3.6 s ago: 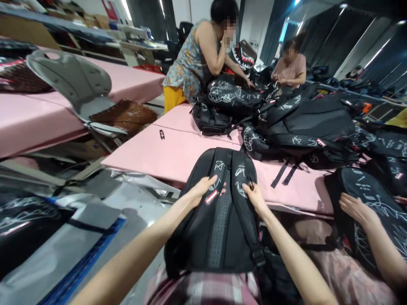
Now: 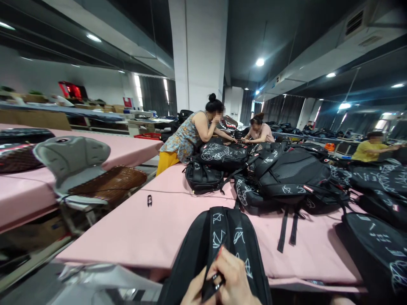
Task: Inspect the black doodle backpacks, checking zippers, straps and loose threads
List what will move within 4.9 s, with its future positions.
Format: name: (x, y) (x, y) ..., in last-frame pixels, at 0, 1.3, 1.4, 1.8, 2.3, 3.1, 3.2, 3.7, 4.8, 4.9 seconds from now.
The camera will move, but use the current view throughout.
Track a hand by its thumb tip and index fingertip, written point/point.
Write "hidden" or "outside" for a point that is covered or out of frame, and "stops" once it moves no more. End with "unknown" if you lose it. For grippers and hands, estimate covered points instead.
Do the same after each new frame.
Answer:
black doodle backpack: (219, 267) (214, 268) (214, 267) outside outside (209, 304) (212, 295) (206, 295) (202, 297) (203, 291)
small thread snips: (216, 280) (229, 243) (232, 243) (234, 250) (231, 248) (229, 237) (226, 233) (211, 231) (208, 231) (207, 232)
right hand: (217, 277)/(208, 284) (222, 242)/(219, 250) (226, 241)/(224, 240) (234, 254)/(233, 250) (230, 247)/(228, 244) (228, 238)/(226, 237) (227, 235)/(224, 232) (213, 232)/(210, 229) (208, 234)/(206, 231) (207, 235)/(205, 231)

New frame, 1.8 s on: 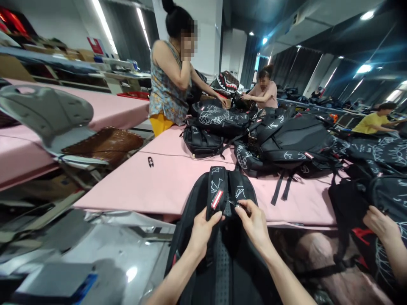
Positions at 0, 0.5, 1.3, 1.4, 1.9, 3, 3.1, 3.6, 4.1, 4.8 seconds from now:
black doodle backpack: (221, 246) (219, 247) (218, 241) (220, 235) (215, 235) (211, 236) (212, 232) (209, 235) (208, 242) (209, 249)
small thread snips: (238, 204) (236, 202) (233, 194) (231, 191) (216, 188) (213, 189) (213, 189) (211, 190) (207, 195) (212, 197)
left hand: (224, 212)/(222, 208) (224, 214)/(222, 209) (217, 215)/(216, 217) (212, 214)/(209, 220) (196, 216)/(192, 220) (193, 218)/(190, 223) (194, 217)/(190, 222) (193, 219)/(190, 222) (194, 221)/(192, 223) (197, 222)/(198, 220)
right hand: (239, 207)/(237, 204) (235, 202)/(233, 199) (233, 195)/(231, 194) (231, 192)/(229, 190) (218, 190)/(215, 187) (214, 191)/(211, 188) (213, 191)/(210, 189) (212, 192)/(209, 190) (205, 199)/(203, 196) (214, 199)/(211, 196)

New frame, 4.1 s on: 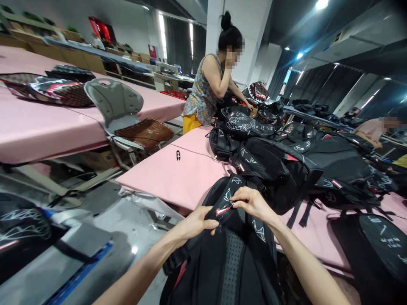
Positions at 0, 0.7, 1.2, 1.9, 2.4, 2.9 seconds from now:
black doodle backpack: (230, 252) (230, 260) (229, 262) (240, 246) (233, 268) (232, 266)
small thread snips: (233, 202) (237, 206) (242, 204) (236, 238) (241, 228) (248, 226)
left hand: (218, 226)/(216, 228) (222, 228)/(222, 226) (225, 230)/(228, 226) (239, 236)/(238, 228) (237, 235)/(241, 222) (238, 232)/(241, 215)
right hand: (231, 206)/(229, 202) (240, 209)/(236, 205) (235, 212)/(234, 202) (239, 237)/(231, 237) (239, 217)/(235, 220) (245, 220)/(238, 214)

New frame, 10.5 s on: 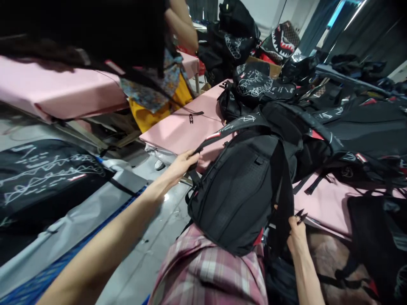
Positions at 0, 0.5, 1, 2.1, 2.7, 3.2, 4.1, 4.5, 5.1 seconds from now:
black doodle backpack: (238, 186) (241, 190) (246, 198) (240, 199) stops
small thread snips: (300, 217) (285, 209) (329, 224) (232, 186) (233, 185) (230, 185) (234, 178) (233, 177) (230, 177)
left hand: (203, 158)/(205, 152) (217, 182)/(216, 172) (216, 204)/(209, 183) (214, 201)/(207, 185) (220, 185)/(225, 184) (218, 181)/(220, 185) (223, 174)/(226, 170) (223, 172)/(222, 176) (224, 172)/(223, 176)
right hand: (287, 212)/(284, 207) (276, 206)/(279, 203) (317, 214)/(315, 206) (235, 187)/(236, 187) (238, 186)/(239, 185) (234, 186)/(236, 186) (236, 180)/(238, 178) (236, 178)/(238, 179) (232, 176)/(235, 180)

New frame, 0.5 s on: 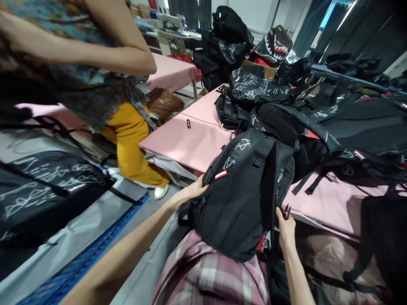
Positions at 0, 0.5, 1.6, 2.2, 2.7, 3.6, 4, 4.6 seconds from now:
black doodle backpack: (240, 193) (246, 200) (239, 202) stops
small thread snips: (286, 211) (330, 224) (231, 190) (231, 188) (228, 188) (231, 181) (230, 180) (228, 181)
left hand: (215, 186)/(214, 175) (214, 208)/(208, 187) (213, 206)/(206, 190) (218, 188)/(223, 187) (216, 185)/(219, 188) (221, 178)/(223, 173) (221, 176)/(220, 179) (221, 176)/(221, 179)
right hand: (277, 208)/(280, 205) (317, 215)/(315, 207) (233, 190)/(234, 190) (236, 189)/(238, 188) (232, 189)/(234, 189) (234, 183)/(236, 181) (234, 181)/(236, 182) (230, 180)/(233, 183)

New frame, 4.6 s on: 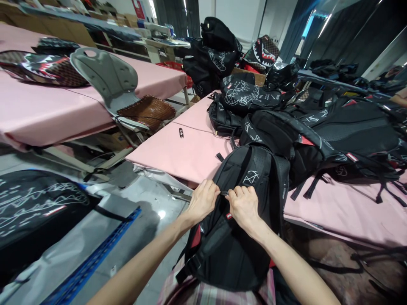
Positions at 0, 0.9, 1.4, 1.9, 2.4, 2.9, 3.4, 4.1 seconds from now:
black doodle backpack: (238, 217) (238, 212) (229, 211) (218, 193) (218, 195) (225, 203) (233, 202) (239, 203)
small thread snips: (225, 194) (318, 222) (275, 228) (267, 197) (273, 261) (266, 269) (276, 269) (252, 282)
left hand: (218, 189)/(218, 193) (207, 201)/(208, 207) (171, 214)/(169, 210) unknown
right hand: (227, 193)/(231, 196) (299, 214)/(303, 208) (271, 226)/(273, 214) (263, 198)/(265, 192) (278, 259)/(271, 257) (262, 272)/(255, 266) (267, 265)/(264, 268) (243, 280)/(240, 285)

